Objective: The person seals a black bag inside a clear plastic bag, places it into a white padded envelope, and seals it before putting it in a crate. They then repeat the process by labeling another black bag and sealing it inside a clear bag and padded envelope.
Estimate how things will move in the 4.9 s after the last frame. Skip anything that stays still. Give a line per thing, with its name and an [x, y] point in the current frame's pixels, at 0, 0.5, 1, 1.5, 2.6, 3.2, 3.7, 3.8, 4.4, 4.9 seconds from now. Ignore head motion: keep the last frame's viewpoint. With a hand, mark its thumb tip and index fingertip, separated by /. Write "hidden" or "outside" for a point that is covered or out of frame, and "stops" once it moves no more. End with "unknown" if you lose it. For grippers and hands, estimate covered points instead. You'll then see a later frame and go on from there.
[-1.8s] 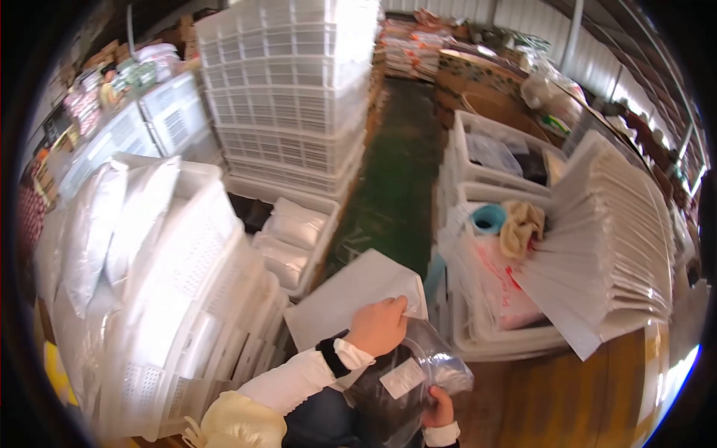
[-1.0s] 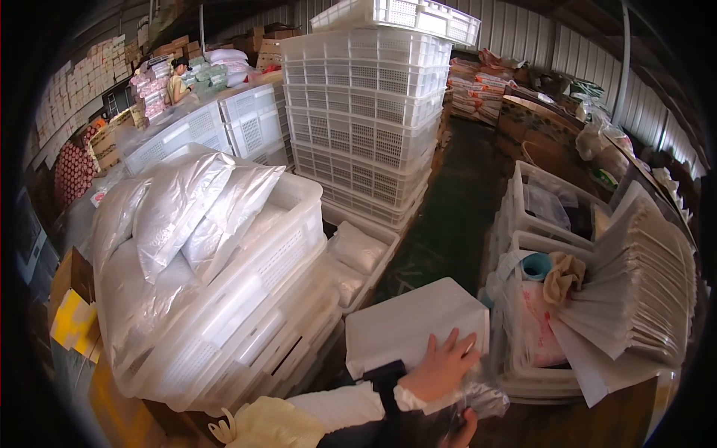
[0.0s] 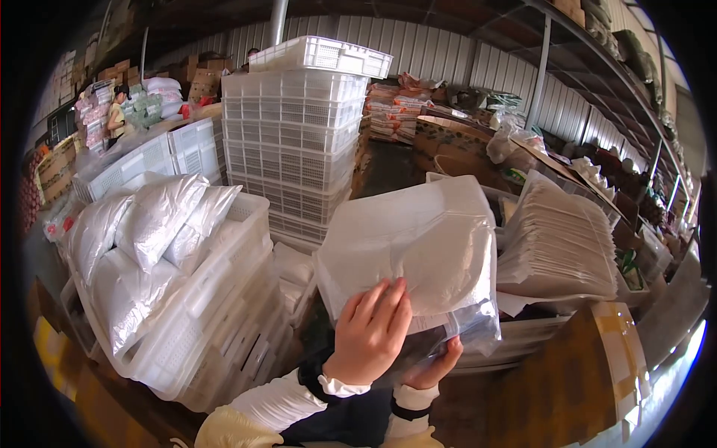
white padded envelope: [406, 255] [426, 238] [429, 250] [409, 201] [382, 327] [376, 352] [393, 304] [381, 311] [359, 348] [348, 341]
black bag in clear plastic bag: [439, 342] [447, 342] [427, 347] [406, 348] hidden hidden hidden hidden hidden hidden
left hand: [393, 313]/[403, 300] [400, 327]/[407, 314] [378, 288]/[374, 252] [363, 323]/[351, 272] [306, 339]/[314, 308] [307, 345]/[337, 333] [317, 354]/[329, 338] [322, 367]/[332, 349] [326, 336]/[324, 323] [319, 317]/[320, 314]
right hand: [459, 337]/[438, 312] [479, 343]/[460, 311] [476, 345]/[457, 312] [437, 349]/[422, 314] unknown

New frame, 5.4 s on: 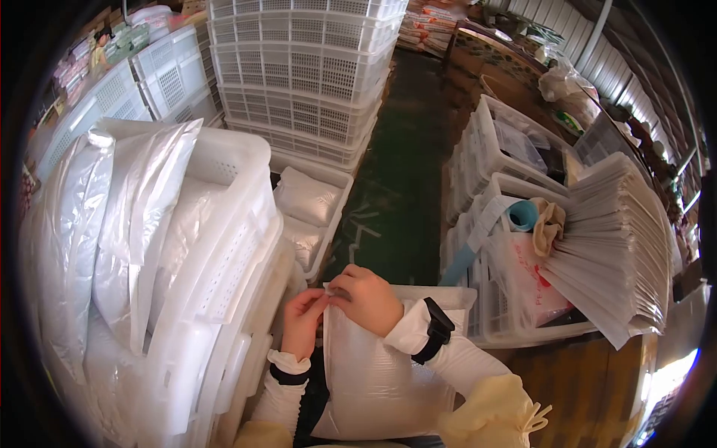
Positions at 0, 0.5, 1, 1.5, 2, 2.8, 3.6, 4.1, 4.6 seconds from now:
white padded envelope: [387, 367] [387, 369] [398, 365] [390, 363] [395, 363] [403, 366] [435, 401] stops
adhesive backing strip: [406, 295] [350, 292] [605, 236] [393, 204] hidden hidden hidden hidden hidden
left hand: [325, 298]/[328, 293] [331, 301]/[333, 298] [328, 296]/[326, 298] [331, 298]/[329, 295] [347, 313]/[347, 302] [336, 311]/[328, 297] [456, 338]/[449, 276] [388, 220]/[384, 201] [392, 184]/[386, 173]
right hand: [335, 299]/[336, 289] [349, 283]/[350, 278] [642, 201]/[637, 193] [390, 222]/[389, 220] [413, 227]/[411, 220] [421, 213]/[419, 216] [390, 222]/[392, 218] [365, 337]/[376, 324] [354, 322]/[370, 294]

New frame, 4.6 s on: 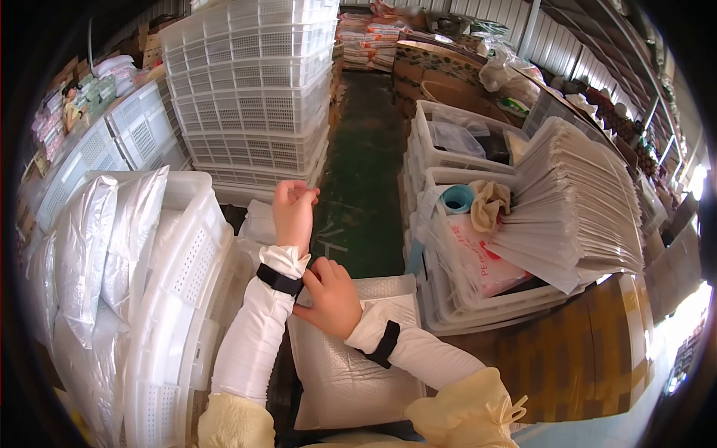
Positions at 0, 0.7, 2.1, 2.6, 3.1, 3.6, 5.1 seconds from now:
white padded envelope: [356, 358] [356, 358] [356, 358] [362, 348] [365, 348] [367, 348] [363, 382]
left hand: [310, 191]/[305, 184] [333, 186]/[331, 178] [325, 271]/[302, 246] [311, 310]/[294, 289] [321, 331]/[315, 306] [324, 346]/[320, 324] [294, 350]/[297, 342]
right hand: [297, 305]/[303, 278] [295, 294]/[309, 250] [307, 373]/[308, 349] [400, 303]/[422, 273] [410, 327]/[405, 318] [411, 341]/[406, 335] [426, 347]/[421, 341]

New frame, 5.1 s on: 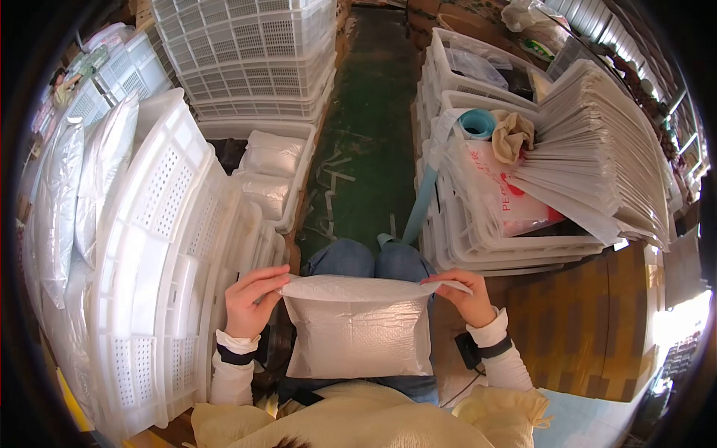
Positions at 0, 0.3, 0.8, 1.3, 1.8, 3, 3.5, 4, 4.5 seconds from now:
left hand: [282, 288]/[284, 278] [274, 278]/[276, 272] [272, 262]/[276, 257] [280, 293]/[283, 282] [266, 279]/[271, 272] [264, 313]/[268, 308] [270, 354]/[277, 354] [281, 356]/[286, 353] [341, 352]/[322, 319]
right hand: [435, 289]/[431, 282] [435, 286]/[433, 280] [438, 282]/[436, 275] [456, 270]/[455, 262] [460, 267]/[463, 262] [469, 304]/[464, 297] [459, 340]/[450, 336] [442, 338]/[435, 330] [376, 383]/[387, 348]

